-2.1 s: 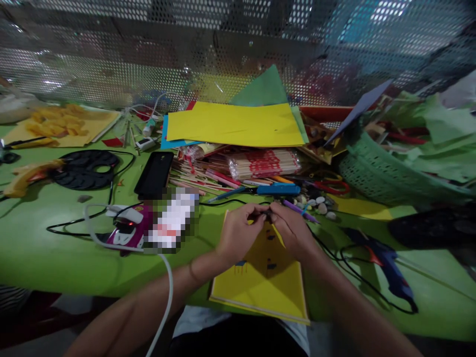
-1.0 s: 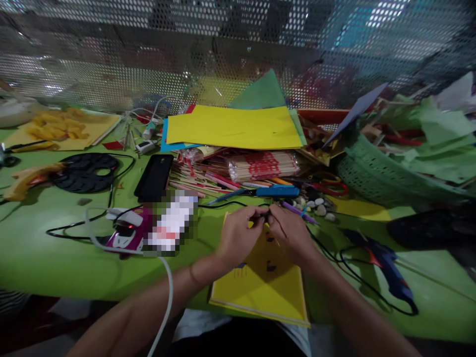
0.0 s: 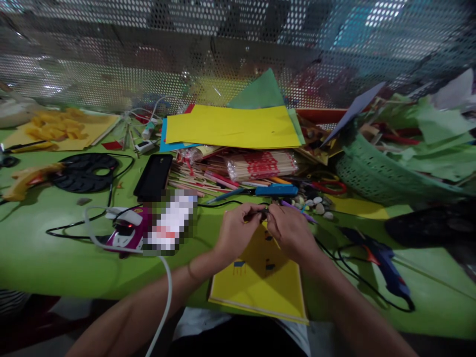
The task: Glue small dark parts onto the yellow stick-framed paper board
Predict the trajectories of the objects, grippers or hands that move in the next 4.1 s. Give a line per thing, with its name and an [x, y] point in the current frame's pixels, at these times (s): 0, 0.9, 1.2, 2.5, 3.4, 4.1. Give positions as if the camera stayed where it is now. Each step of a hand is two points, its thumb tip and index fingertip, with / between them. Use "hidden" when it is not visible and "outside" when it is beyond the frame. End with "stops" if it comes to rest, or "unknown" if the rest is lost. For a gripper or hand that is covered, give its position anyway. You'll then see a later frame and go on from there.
left hand: [259, 215]/[265, 209] [260, 216]/[266, 211] [258, 216]/[265, 210] [260, 210]/[260, 208] [260, 209]/[255, 206] [256, 211]/[256, 209]
right hand: [269, 214]/[270, 222] [270, 214]/[273, 225] [266, 214]/[271, 224] [264, 210]/[266, 219] [261, 210]/[261, 213] [260, 214]/[260, 216]

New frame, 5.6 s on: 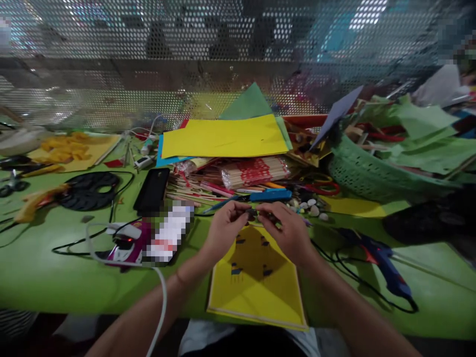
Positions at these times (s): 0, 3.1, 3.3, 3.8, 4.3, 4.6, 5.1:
small dark pebble: [254, 213] [243, 241] [243, 241] [243, 240] [243, 234] [245, 228] [249, 226]
left hand: [251, 214]/[251, 209] [239, 244]/[239, 240] [237, 239]/[239, 237] [240, 243]/[241, 238] [242, 240]/[241, 236] [244, 234]/[242, 228] [252, 231]/[249, 224]

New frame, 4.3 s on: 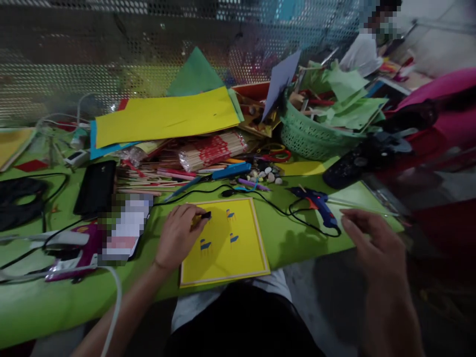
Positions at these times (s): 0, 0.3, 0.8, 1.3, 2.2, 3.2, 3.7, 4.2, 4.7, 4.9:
small dark pebble: [207, 214] [206, 208] [209, 205] [206, 206] [207, 206] [202, 197] stops
blue hot glue gun: [319, 202] [319, 202] [319, 202] [319, 202] [339, 202] [274, 189] [247, 194] [241, 199] stops
left hand: [206, 220]/[206, 216] [205, 213]/[204, 208] [212, 209]/[211, 203] [206, 210]/[207, 204] [209, 212]/[210, 203] [199, 197]/[208, 192] [201, 199]/[205, 190] [202, 202]/[207, 193] stops
right hand: [345, 223]/[346, 215] [325, 210]/[333, 206] [305, 193]/[306, 189] [336, 188]/[334, 188] [341, 208]/[350, 202] [279, 205]/[264, 193] [250, 211]/[244, 205] [243, 211]/[237, 214] [241, 212]/[240, 216] [239, 211]/[239, 215]

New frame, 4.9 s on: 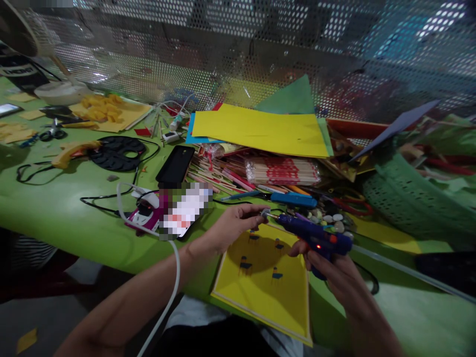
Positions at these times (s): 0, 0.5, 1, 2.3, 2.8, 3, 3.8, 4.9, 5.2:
small dark pebble: [266, 212] [265, 213] [264, 212] [264, 211] [266, 212] [265, 213] [265, 212] [259, 234] [258, 235]
blue hot glue gun: [318, 239] [314, 240] [315, 238] [315, 240] [316, 240] [317, 240] [315, 240] [353, 237] [353, 238]
left hand: [268, 220]/[270, 211] [268, 220]/[270, 210] [269, 220]/[271, 210] [269, 219]/[269, 210] [270, 220]/[270, 210] [270, 221]/[270, 212] [270, 221]/[270, 211] [256, 237]/[261, 232] [256, 238]/[261, 232]
right hand: [307, 249]/[298, 251] [304, 251]/[297, 252] [305, 249]/[297, 251] [305, 250]/[296, 252] [305, 251]/[295, 253] [306, 249]/[296, 251] [306, 251]/[298, 254] [336, 251]/[322, 249] [337, 252]/[324, 249]

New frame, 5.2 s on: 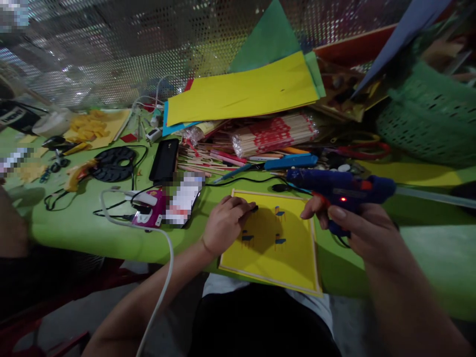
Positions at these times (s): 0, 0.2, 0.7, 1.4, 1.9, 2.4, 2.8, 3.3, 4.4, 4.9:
blue hot glue gun: [342, 189] [341, 189] [339, 190] [343, 193] [344, 193] [348, 186] outside outside [464, 229] [451, 238]
left hand: [251, 212]/[256, 205] [250, 213]/[257, 205] [249, 214]/[257, 207] [244, 217]/[253, 209] [249, 226]/[258, 213] [252, 223]/[259, 210] [288, 219]/[299, 204] [357, 266]/[357, 254] [277, 172]/[285, 167] [272, 176]/[280, 166]
right hand: [328, 208]/[316, 208] [328, 210]/[315, 210] [328, 209]/[314, 209] [329, 210]/[316, 209] [328, 209]/[316, 209] [339, 207]/[322, 206] outside outside [458, 227]/[464, 228] [281, 178]/[282, 170]

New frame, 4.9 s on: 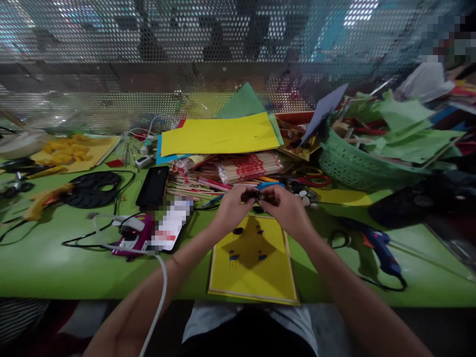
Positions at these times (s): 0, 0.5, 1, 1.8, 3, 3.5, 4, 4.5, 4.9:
small dark pebble: [257, 194] [246, 195] [251, 201] stops
left hand: [253, 200]/[259, 192] [243, 197]/[246, 189] [251, 204]/[247, 199] [255, 207]/[254, 210] [254, 204]/[255, 204] [253, 208]/[252, 208] [254, 210]/[254, 209] [254, 210]/[253, 209] [253, 207]/[252, 205]
right hand: [260, 201]/[260, 195] [255, 202]/[248, 203] [254, 205]/[253, 199] [255, 210]/[256, 206] [256, 207]/[254, 200] [255, 210]/[253, 204] [257, 211]/[252, 205] [257, 211]/[253, 206] [256, 210]/[252, 202]

